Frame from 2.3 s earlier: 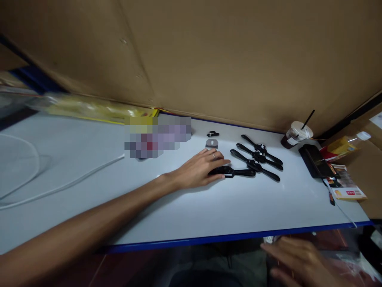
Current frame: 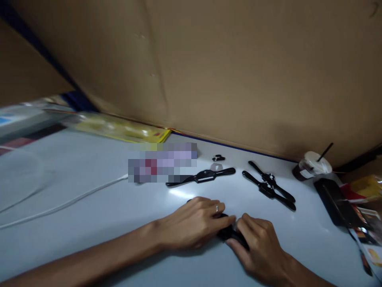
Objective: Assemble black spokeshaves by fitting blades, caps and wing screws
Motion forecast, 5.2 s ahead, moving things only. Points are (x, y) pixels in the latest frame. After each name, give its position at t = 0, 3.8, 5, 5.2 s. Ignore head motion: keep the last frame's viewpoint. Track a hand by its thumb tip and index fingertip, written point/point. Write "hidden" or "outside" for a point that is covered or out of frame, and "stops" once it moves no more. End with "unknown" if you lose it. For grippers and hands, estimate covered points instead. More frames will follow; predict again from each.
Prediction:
left hand: (222, 222)/(228, 226) (227, 233)/(217, 229) (222, 223)/(220, 225) (224, 225)/(212, 230)

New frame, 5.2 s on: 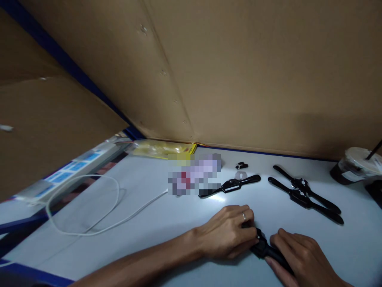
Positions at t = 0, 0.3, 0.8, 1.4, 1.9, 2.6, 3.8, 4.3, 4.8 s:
black spokeshave: (260, 245) (260, 246) (260, 246) (268, 214) (270, 210) (270, 210) (279, 227) (252, 241) (244, 229)
left hand: (257, 237)/(246, 242) (259, 239)/(261, 235) (262, 238)/(259, 233) (244, 197)/(245, 197) (242, 193)/(247, 193) (240, 196)/(244, 199) (260, 254)/(274, 245) (257, 249)/(261, 244) (244, 208)/(242, 189)
right hand: (272, 250)/(273, 254) (274, 251)/(272, 253) (274, 252)/(271, 256) (281, 224)/(284, 228) (304, 199)/(306, 201) (314, 211)/(313, 212) (307, 212)/(303, 209) stops

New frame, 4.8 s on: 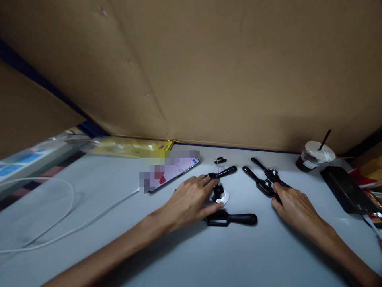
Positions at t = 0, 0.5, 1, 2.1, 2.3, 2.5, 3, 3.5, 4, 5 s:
black spokeshave: (218, 218) (218, 218) (223, 216) (211, 186) stops
black spokeshave: (265, 187) (264, 188) (264, 188) (236, 231) (235, 232) (231, 235) (230, 232) (237, 220) (240, 223) (236, 229)
flat steel blade: (223, 198) (235, 197) stops
small black cap plate: (218, 191) (233, 190) (236, 190) stops
silver wing screw: (225, 189) (232, 190) (251, 189) stops
left hand: (220, 199)/(219, 182) (221, 199)/(231, 179) (234, 221)/(227, 216) (238, 231)/(224, 230) (234, 229)/(222, 231) (230, 227)/(219, 234) (227, 219)/(218, 231) (233, 229)/(239, 213) (238, 234)/(238, 222) (232, 231)/(240, 222)
right hand: (276, 197)/(274, 195) (275, 198)/(273, 193) (275, 198)/(272, 193) (252, 233)/(243, 233) (248, 234)/(242, 232) (245, 233)/(247, 236) (245, 235)/(245, 237) (242, 226)/(243, 223) (242, 218)/(243, 221) (246, 216)/(247, 224)

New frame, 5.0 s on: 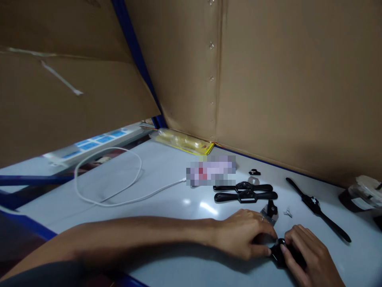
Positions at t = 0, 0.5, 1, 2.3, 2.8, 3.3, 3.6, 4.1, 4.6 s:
black spokeshave: (279, 253) (281, 255) (283, 257) (272, 250) stops
left hand: (267, 255)/(276, 247) (257, 241)/(261, 251) (257, 242)/(253, 246) (265, 264)/(263, 251) (263, 266)/(269, 247) (264, 271)/(268, 245) (266, 269)/(266, 243) (265, 267)/(259, 248) (266, 260)/(259, 250)

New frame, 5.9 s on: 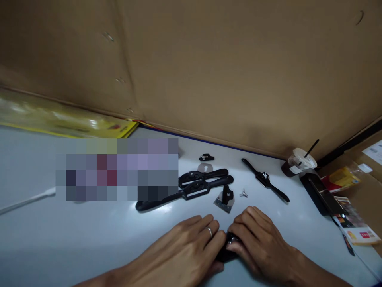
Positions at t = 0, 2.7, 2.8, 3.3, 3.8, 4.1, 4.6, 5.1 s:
black spokeshave: (227, 246) hidden (229, 245) (227, 238) (227, 233) (226, 236) (226, 235) (232, 237)
small black cap plate: hidden hidden (232, 241) (230, 232) (228, 228) (228, 229) (228, 229) (246, 195)
silver wing screw: (231, 240) hidden (234, 241) (233, 230) (231, 228) (230, 229) (229, 232) hidden
left hand: (210, 263)/(216, 256) (215, 248)/(211, 251) (213, 248)/(208, 251) (222, 248)/(211, 251) (223, 242)/(210, 244) (223, 244)/(210, 245) (222, 241)/(212, 243) (221, 242)/(211, 246)
right hand: (229, 244)/(229, 238) (219, 273)/(215, 264) (236, 222)/(234, 226) (236, 243)/(227, 252) (239, 227)/(228, 233) (224, 238)/(225, 237) (226, 232)/(225, 225) (249, 188)/(246, 188)

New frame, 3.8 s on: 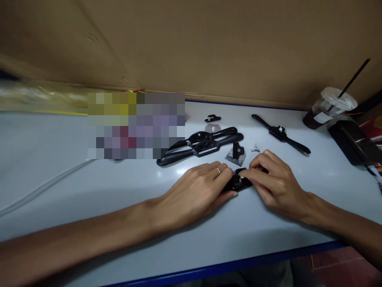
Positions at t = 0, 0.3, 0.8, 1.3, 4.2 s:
black spokeshave: (239, 180) (238, 182) (240, 182) (245, 183) (236, 169)
black spokeshave: (278, 133) (278, 133) (278, 133) (278, 133) (223, 221)
small black cap plate: (240, 176) (240, 177) (241, 178) (259, 150) (271, 147)
silver wing screw: (241, 175) (241, 177) (241, 179) hidden (286, 133)
right hand: (251, 175)/(240, 180) (236, 183)/(238, 183) (239, 180)/(238, 175) (261, 142)/(259, 143) (247, 218)/(234, 215)

